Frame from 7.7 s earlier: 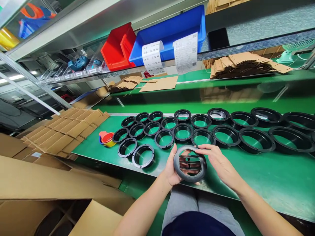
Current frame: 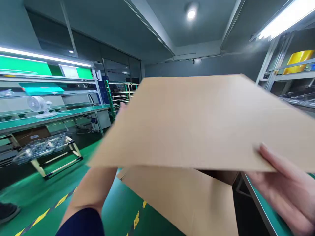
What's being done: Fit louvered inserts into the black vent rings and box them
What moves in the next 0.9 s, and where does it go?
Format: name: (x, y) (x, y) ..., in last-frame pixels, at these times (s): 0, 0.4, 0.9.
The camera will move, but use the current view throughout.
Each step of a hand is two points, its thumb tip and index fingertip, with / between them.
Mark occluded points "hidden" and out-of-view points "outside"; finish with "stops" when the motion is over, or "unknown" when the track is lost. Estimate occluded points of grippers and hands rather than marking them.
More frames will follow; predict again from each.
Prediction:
flat cardboard sheet: (197, 125) (173, 101) (190, 130)
left hand: (128, 103)/(141, 106) (148, 117)/(150, 117) (153, 125)/(152, 124)
right hand: (259, 146)/(253, 134) (206, 115)/(201, 112) (184, 131)/(185, 128)

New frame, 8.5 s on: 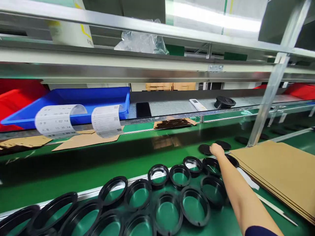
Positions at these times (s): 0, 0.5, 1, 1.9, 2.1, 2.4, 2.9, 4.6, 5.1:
round black louvered insert: (206, 149) (201, 148) (157, 203) hidden hidden hidden outside hidden hidden
round black louvered insert: (223, 146) (223, 146) (223, 146) (223, 146) (223, 146) (223, 146) (223, 146) (214, 147) (196, 154)
right hand: (207, 147)/(209, 148) (202, 146)/(206, 144) (171, 184)/(171, 182) outside outside unknown

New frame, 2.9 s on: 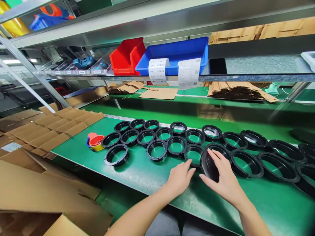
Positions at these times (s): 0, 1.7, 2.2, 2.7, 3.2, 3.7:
round black louvered insert: (210, 166) hidden hidden (199, 179) stops
round black louvered insert: (304, 136) (293, 132) (261, 128) (216, 122) (174, 167) (183, 172)
right hand: (203, 176)/(207, 153) (279, 130)/(281, 131) (284, 127)/(279, 128) (229, 120)/(225, 118) (189, 160)/(180, 155) (200, 157)/(188, 157)

